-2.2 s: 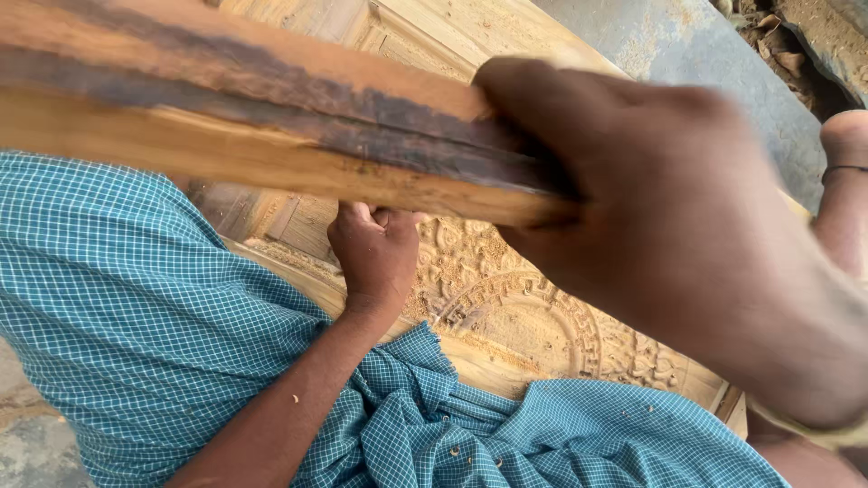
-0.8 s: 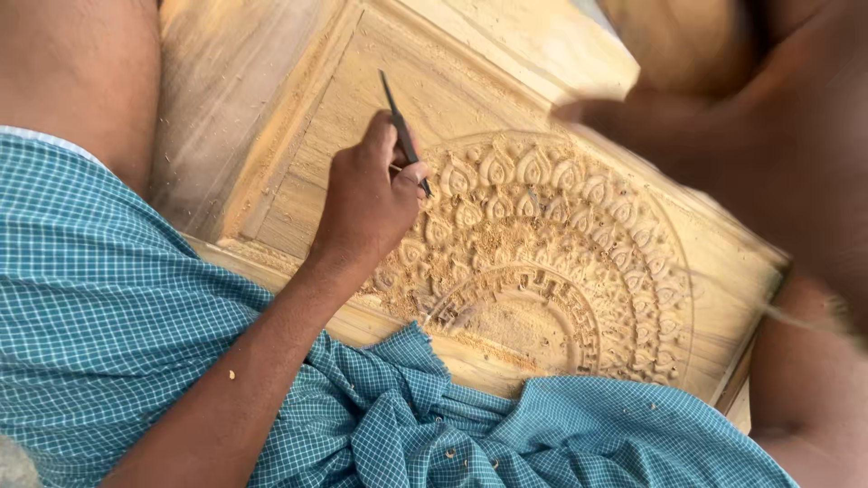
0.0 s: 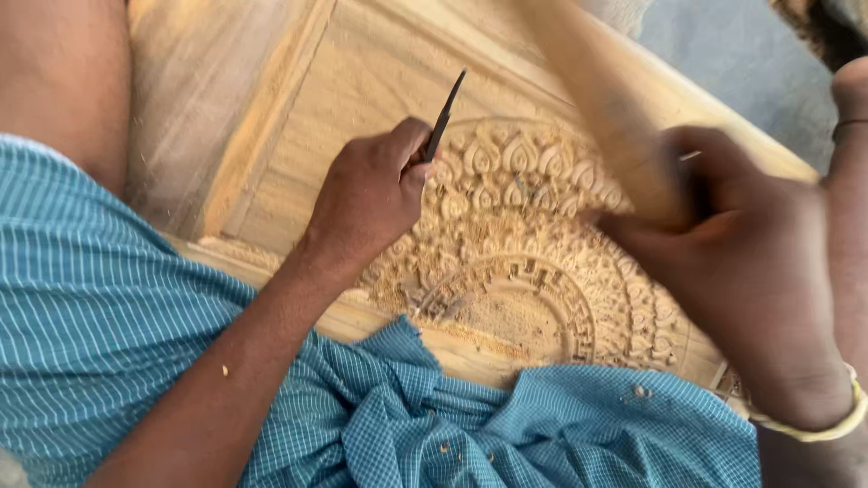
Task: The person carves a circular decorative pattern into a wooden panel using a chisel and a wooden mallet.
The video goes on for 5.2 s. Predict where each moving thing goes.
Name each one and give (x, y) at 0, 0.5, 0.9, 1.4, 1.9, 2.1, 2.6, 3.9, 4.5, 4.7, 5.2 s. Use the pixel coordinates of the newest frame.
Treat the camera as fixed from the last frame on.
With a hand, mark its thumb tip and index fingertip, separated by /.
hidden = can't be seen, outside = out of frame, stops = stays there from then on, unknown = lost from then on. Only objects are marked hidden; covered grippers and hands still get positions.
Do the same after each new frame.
thin dark metal chisel: (439, 129) (422, 144) (454, 183) (446, 161) (426, 155) (419, 152) (400, 178) hidden (378, 192) (383, 177) (425, 162)
wooden block mallet: (617, 129) (665, 163) (748, 183) (590, 152) (555, 138) (691, 102) (564, 119) (454, 206) (445, 144) (437, 124) (722, 109)
left hand: (431, 166)/(424, 155) (425, 172)/(434, 148) (432, 197)/(461, 163) (434, 185)/(446, 161) (430, 193)/(425, 166) (426, 194)/(420, 169) (417, 203)/(403, 193) (400, 228)/(395, 232) (399, 191)/(383, 185) (407, 194)/(393, 184) (434, 197)/(426, 179)
right hand: (590, 213)/(652, 147) (597, 264)/(647, 223) (635, 290)/(689, 247) (626, 254)/(664, 177) (588, 238)/(621, 141) (585, 185)/(644, 112) (553, 198)/(608, 118) (542, 238)/(532, 151) (543, 189)/(563, 148) (561, 214)/(586, 152) (601, 167)/(663, 113)

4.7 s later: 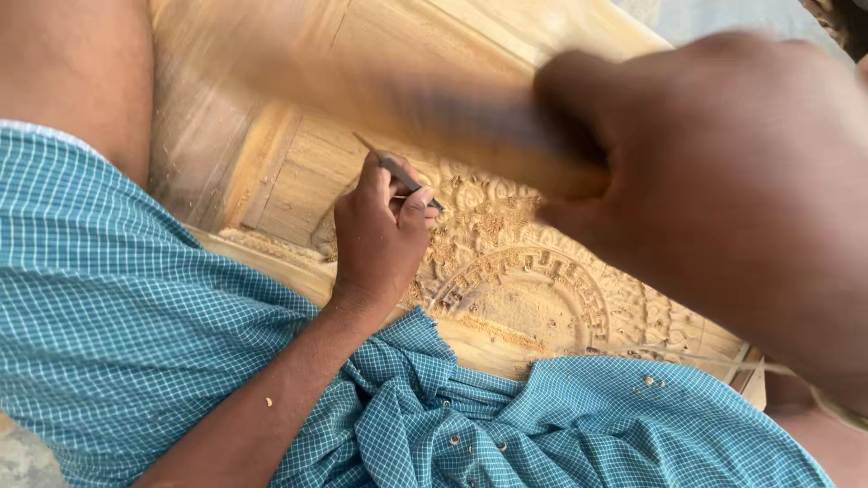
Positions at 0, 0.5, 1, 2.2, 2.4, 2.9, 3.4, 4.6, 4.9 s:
thin dark metal chisel: (399, 172) (441, 157) (439, 122) (501, 139) (499, 140) (472, 134) (441, 158) (423, 158) (418, 158)
wooden block mallet: (454, 119) (748, 100) (790, 177) (695, 128) (627, 123) (718, 83) (701, 91) (440, 154) (476, 90)
left hand: (423, 189)/(409, 179) (450, 191)/(442, 174) (459, 157)/(456, 135) (486, 178)/(499, 146) (481, 176)/(492, 144) (472, 173)/(469, 154) (456, 183)/(452, 165) (450, 199)/(446, 199) (445, 172)/(431, 161)
right hand: (580, 208)/(605, 145) (621, 160)/(687, 104) (692, 264)/(753, 242) (662, 200)/(709, 135) (658, 219)/(712, 132) (651, 165)/(705, 142) (580, 161)/(654, 91) (585, 208)/(590, 118) (596, 192)/(631, 131)

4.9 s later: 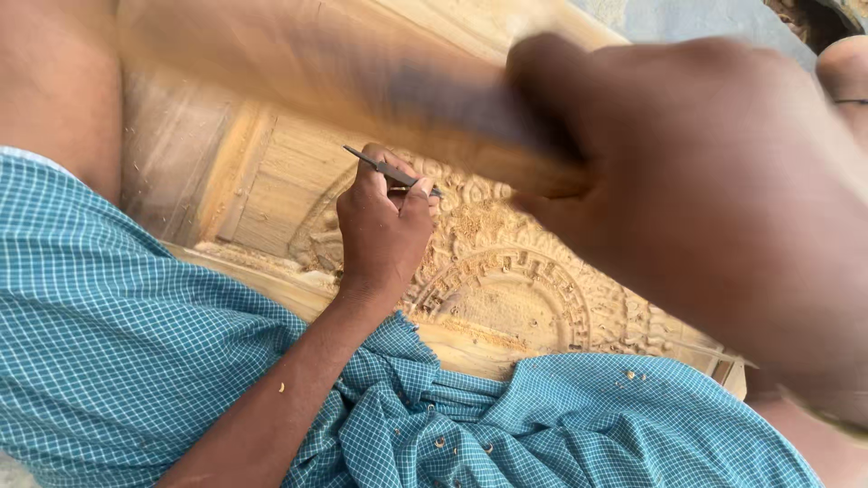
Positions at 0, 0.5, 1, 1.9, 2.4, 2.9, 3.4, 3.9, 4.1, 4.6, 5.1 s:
thin dark metal chisel: (392, 172) (422, 148) (450, 149) (471, 160) (242, 60) (251, 67) (248, 72) (247, 69) (249, 141) (376, 202) (398, 206)
wooden block mallet: (434, 106) (629, 47) (571, 100) (611, 162) (704, 213) (666, 220) (666, 219) (631, 228) (627, 226) (644, 254) (608, 157)
left hand: (419, 184)/(405, 174) (438, 174)/(432, 159) (461, 180)/(452, 152) (481, 180)/(478, 169) (315, 85)/(288, 65) (323, 83)/(295, 68) (316, 84)/(288, 66) (317, 77)/(287, 60) (318, 166)/(301, 144) (385, 229)/(386, 210) (392, 230)/(403, 198)
right hand: (559, 197)/(587, 136) (514, 136)/(561, 56) (590, 177)/(619, 77) (611, 257)/(671, 206) (657, 270)/(720, 268) (610, 268)/(680, 252) (616, 259)/(684, 240) (598, 274)/(656, 252) (597, 272)/(649, 254) (601, 317)/(625, 293) (578, 263)/(615, 181)

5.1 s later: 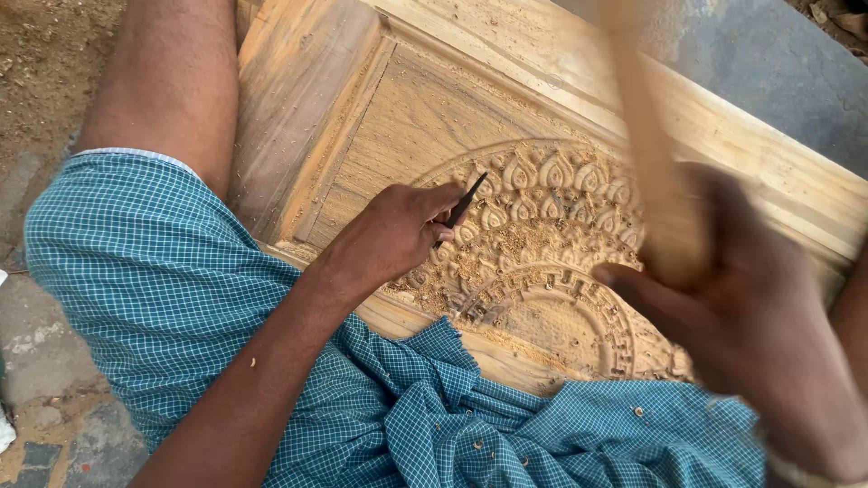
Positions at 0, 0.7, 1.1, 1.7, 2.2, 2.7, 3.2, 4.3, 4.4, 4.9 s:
thin dark metal chisel: (460, 209) (433, 189) (411, 187) (402, 229) (400, 207) (411, 222) (373, 247) hidden hidden hidden
wooden block mallet: (660, 183) (573, 126) (573, 109) (471, 156) (526, 186) (493, 153) (523, 204) (389, 228) (410, 218) (342, 146)
left hand: (452, 229)/(465, 202) (439, 218)/(436, 202) (424, 221)/(415, 208) (419, 239)/(405, 229) (419, 224)/(407, 209) (427, 237)/(414, 230) (406, 228)/(391, 234) (441, 256)/(425, 246) (429, 248)/(422, 250) (421, 229)/(412, 219)
right hand: (621, 277)/(665, 207) (610, 218)/(621, 146) (509, 184)/(554, 102) (564, 283)/(605, 185) (585, 308)/(642, 205) (526, 242)/(573, 151) (584, 280)/(615, 201) (454, 240)/(443, 166) (476, 237)/(443, 167) (407, 198)/(420, 117)

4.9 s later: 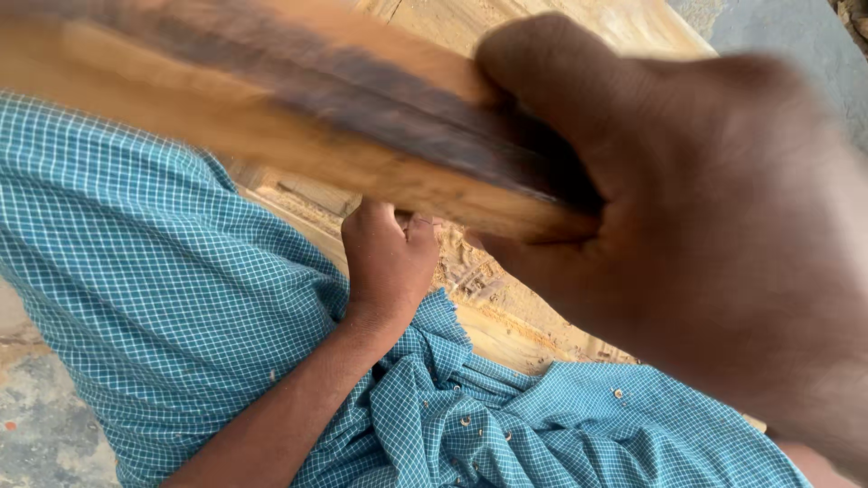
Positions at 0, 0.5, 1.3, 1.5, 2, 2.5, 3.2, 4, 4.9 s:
thin dark metal chisel: hidden hidden (423, 179) (438, 183) (320, 95) (339, 117) (433, 144) (422, 129) (388, 125)
wooden block mallet: (373, 122) (493, 119) (542, 130) (540, 161) (741, 199) (655, 305) (773, 208) (563, 113) (586, 64)
left hand: (420, 214)/(410, 202) (430, 200)/(418, 186) (441, 204)/(434, 184) (444, 204)/(437, 185) (383, 124)/(367, 115) (377, 156)/(366, 138) (427, 160)/(438, 150) (402, 158)/(419, 130) (403, 164)/(394, 148)
right hand: (452, 200)/(482, 96) (563, 245)/(624, 51) (564, 208)/(596, 108) (580, 244)/(614, 153) (663, 300)/(711, 274) (594, 363)/(623, 339) (648, 288)/(696, 264) (600, 202)/(631, 131) (567, 168)/(606, 86)

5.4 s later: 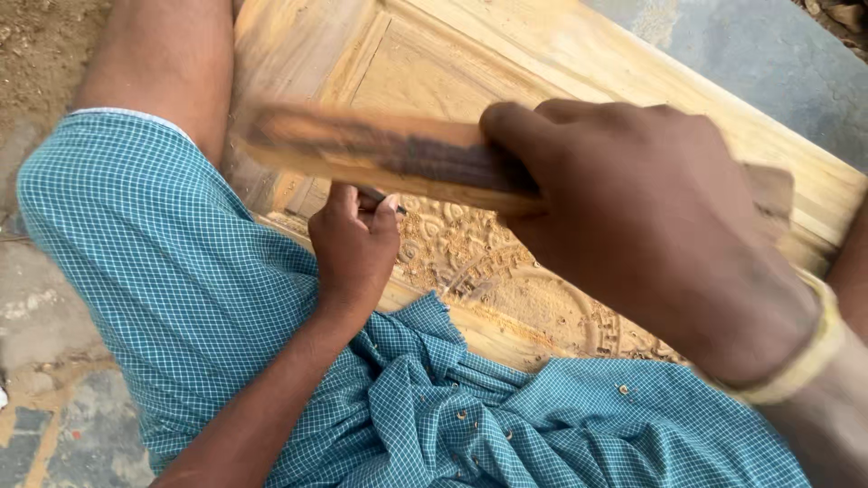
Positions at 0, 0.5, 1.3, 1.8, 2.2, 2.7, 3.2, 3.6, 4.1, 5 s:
thin dark metal chisel: (374, 195) hidden hidden hidden hidden (377, 185) (389, 166) (418, 168) (318, 173) (391, 198)
wooden block mallet: (468, 163) (476, 212) (377, 176) (413, 165) (376, 127) (432, 122) (464, 104) (537, 133) (695, 185) (614, 182)
left hand: (384, 196)/(373, 175) (386, 215)/(373, 229) (406, 220)/(391, 223) (388, 209)/(378, 207) (382, 187)/(375, 191) (392, 183)/(373, 167) (407, 187)/(395, 170) (422, 195)/(412, 173) (349, 198)/(339, 191) (387, 222)/(390, 203)
right hand: (494, 183)/(508, 143) (520, 229)/(510, 180) (490, 228)/(493, 103) (475, 197)/(427, 121) (428, 138)/(421, 93) (496, 134)/(511, 112) (509, 178)/(534, 88) (566, 213)/(602, 151) (632, 277)/(676, 259) (577, 292)/(625, 248)

